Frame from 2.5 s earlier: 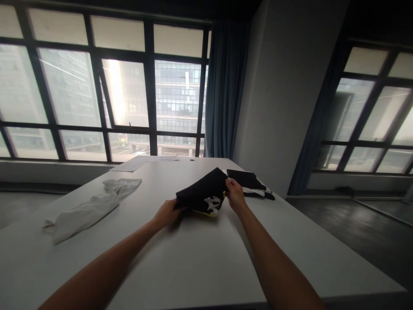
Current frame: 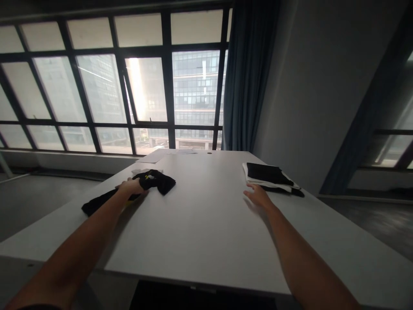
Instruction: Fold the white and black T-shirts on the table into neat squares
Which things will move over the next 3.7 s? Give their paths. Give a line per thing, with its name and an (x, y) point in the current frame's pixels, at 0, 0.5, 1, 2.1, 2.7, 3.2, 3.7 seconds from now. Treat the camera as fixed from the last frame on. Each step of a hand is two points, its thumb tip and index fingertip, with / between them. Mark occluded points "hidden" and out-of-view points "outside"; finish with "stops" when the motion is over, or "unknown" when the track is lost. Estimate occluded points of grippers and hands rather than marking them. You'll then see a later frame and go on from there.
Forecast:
plain black T-shirt: (267, 174) (267, 174) hidden (202, 206) (202, 207) (207, 185) (133, 180)
left hand: (147, 192)/(139, 181) (142, 182)/(128, 176) (188, 205)/(184, 196) (170, 179)/(170, 175) (179, 199)/(183, 192) (194, 189)/(197, 191) (140, 181)/(130, 174)

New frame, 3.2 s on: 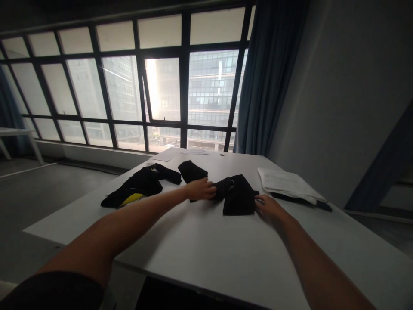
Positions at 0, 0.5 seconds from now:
plain black T-shirt: (223, 189) (149, 178)
left hand: (208, 192)/(211, 194) (155, 179)/(146, 171)

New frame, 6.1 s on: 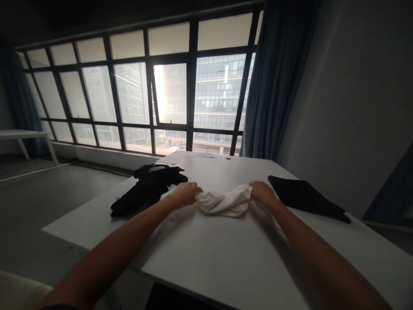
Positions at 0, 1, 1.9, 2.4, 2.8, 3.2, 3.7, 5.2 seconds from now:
white T-shirt: (223, 201) (152, 192) stops
black T-shirt with pink lettering: (305, 197) (303, 194) (252, 222) (251, 220) (240, 219) (245, 222) (187, 149) (233, 219)
left hand: (187, 175)/(189, 168) (195, 189)/(192, 186) unknown
right hand: (247, 198)/(245, 189) (287, 205)/(287, 198) (263, 218)/(261, 207) (259, 199)/(253, 198) (285, 198)/(283, 195) (272, 217)/(265, 205) (218, 167)/(225, 150) (257, 207)/(251, 206)

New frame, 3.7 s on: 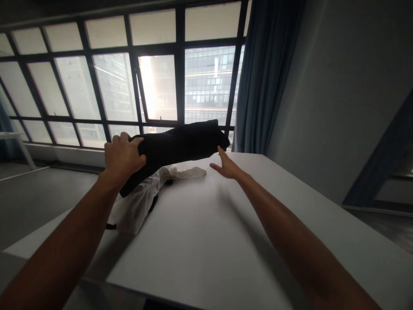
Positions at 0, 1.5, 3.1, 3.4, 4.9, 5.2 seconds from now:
black T-shirt with pink lettering: (174, 148) (227, 221) (248, 222) (243, 222) (236, 213) (251, 224)
left hand: (146, 155)/(144, 140) (209, 209)/(212, 204) (219, 227)/(217, 210) (216, 220)/(212, 215) (204, 214)/(202, 214) (222, 224)/(224, 220)
right hand: (211, 165)/(218, 147) (250, 204)/(245, 203) (287, 198)/(286, 192) (270, 194)/(268, 189) (244, 211)/(246, 203) (285, 212)/(280, 210)

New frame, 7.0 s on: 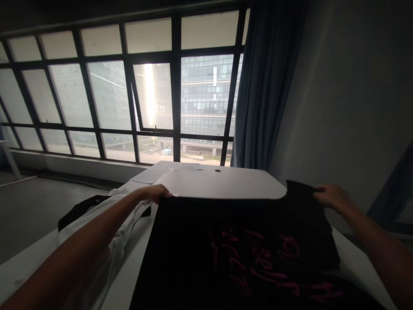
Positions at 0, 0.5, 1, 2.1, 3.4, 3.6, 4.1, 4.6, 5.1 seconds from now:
black T-shirt with pink lettering: (242, 251) (238, 243) (243, 259) (232, 277) (224, 246) (223, 248) (222, 247) (219, 247) (221, 241)
left hand: (173, 194)/(168, 199) (185, 227)/(184, 211) (162, 248)/(163, 230) (147, 285)/(155, 252) (174, 188)/(172, 188) (175, 186)/(173, 181) (191, 213)/(187, 203) (190, 209)/(187, 200) (193, 203)/(190, 194)
right hand: (309, 199)/(304, 195) (266, 230)/(268, 223) (330, 297)/outside outside (278, 223)/(283, 225) (270, 212)/(276, 218) (249, 201)/(249, 197) unknown

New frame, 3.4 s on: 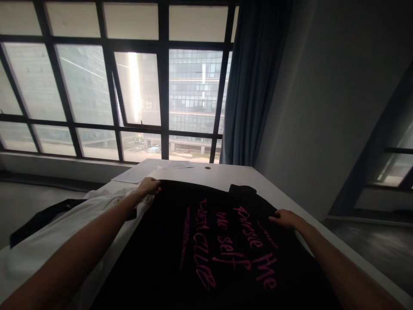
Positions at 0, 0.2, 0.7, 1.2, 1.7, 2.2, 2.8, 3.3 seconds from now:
black T-shirt with pink lettering: (216, 245) (215, 247) (214, 245) (211, 247) (212, 241) (223, 243) (234, 272) (229, 267)
left hand: (163, 188)/(161, 187) (164, 185)/(161, 180) (182, 213)/(177, 203) (180, 209)/(177, 199) (183, 203)/(180, 193) (154, 259)/(156, 238) (125, 309)/(139, 266) (128, 309)/(139, 264)
right hand: (268, 218)/(272, 220) (260, 208)/(265, 213) (239, 197)/(239, 194) unknown

